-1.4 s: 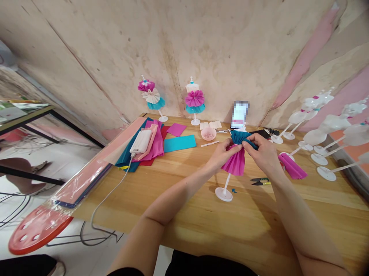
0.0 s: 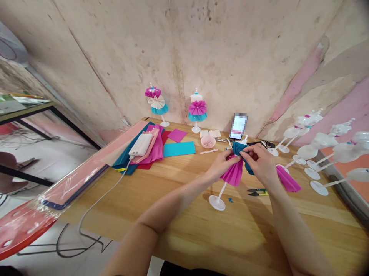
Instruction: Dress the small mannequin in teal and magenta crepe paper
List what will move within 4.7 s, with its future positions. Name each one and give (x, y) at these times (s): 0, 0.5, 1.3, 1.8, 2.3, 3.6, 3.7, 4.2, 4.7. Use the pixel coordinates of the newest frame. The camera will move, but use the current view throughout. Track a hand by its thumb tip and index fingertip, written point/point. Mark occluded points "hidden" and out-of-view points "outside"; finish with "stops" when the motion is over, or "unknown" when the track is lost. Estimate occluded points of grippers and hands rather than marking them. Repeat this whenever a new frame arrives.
left hand: (241, 157)/(241, 157) (242, 158)/(241, 159) (241, 156)/(242, 159) (239, 154)/(240, 156) (238, 152)/(237, 147) stops
right hand: (243, 153)/(243, 154) (244, 152)/(243, 153) (248, 148)/(246, 151) (246, 149)/(252, 149) (242, 153)/(250, 147) (246, 152)/(246, 155) stops

